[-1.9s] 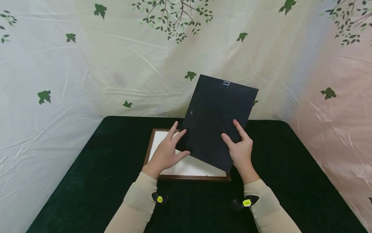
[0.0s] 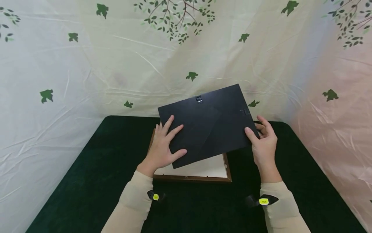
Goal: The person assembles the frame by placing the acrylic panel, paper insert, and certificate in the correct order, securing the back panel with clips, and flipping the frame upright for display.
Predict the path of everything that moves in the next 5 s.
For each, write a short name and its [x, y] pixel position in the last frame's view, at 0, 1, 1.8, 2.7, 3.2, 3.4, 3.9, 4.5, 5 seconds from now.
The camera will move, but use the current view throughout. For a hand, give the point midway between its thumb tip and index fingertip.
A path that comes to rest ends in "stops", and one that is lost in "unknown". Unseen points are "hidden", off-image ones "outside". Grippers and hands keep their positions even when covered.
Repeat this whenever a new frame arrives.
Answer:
black back panel with stand: [208, 126] [203, 137] [196, 142] [190, 147] [188, 150] [188, 151] stops
left hand: [185, 138] [182, 140] [170, 140] [166, 143] [167, 143] [168, 142] [164, 146] stops
right hand: [252, 122] [233, 129] [224, 134] [217, 140] [217, 142] [216, 143] [217, 145] [216, 145] [215, 148]

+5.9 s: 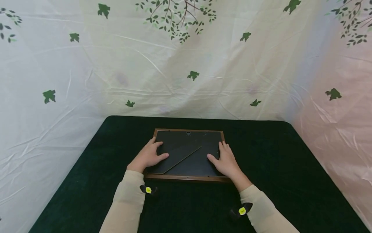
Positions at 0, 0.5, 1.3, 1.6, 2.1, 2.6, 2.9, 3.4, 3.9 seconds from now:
black back panel with stand: [188, 153] [188, 153] [188, 154] [188, 154] [188, 154] [188, 154] [188, 154] [194, 155] [194, 157]
right hand: [215, 148] [214, 148] [212, 152] [211, 153] [211, 153] [216, 156] [219, 157] [226, 158] [226, 159]

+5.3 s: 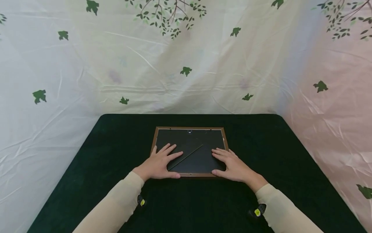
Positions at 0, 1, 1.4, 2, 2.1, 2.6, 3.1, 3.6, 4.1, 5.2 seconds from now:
right hand: [212, 162] [212, 162] [211, 161] [227, 156] [229, 158] [228, 163] [227, 163] [226, 163] [230, 144] [223, 140]

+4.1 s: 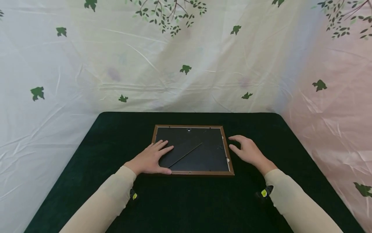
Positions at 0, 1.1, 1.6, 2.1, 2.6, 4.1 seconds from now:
right hand: [229, 142] [222, 139] [221, 139] [221, 136] [213, 127] [212, 131]

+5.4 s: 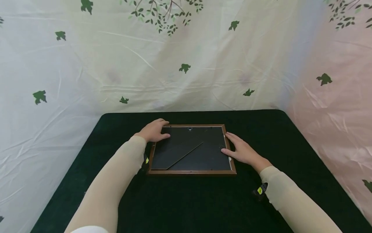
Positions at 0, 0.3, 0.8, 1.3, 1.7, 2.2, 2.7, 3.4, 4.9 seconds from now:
left hand: [170, 129] [173, 130] [172, 131] [172, 131] [172, 132] [172, 132] [172, 132] [156, 130] [159, 131]

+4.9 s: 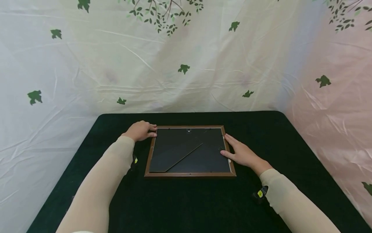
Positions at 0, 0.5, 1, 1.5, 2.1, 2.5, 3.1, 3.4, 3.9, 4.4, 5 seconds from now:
left hand: [158, 132] [158, 133] [158, 133] [158, 158] [157, 164] [157, 164] [158, 150] [160, 144] [161, 135] [154, 143] [154, 154]

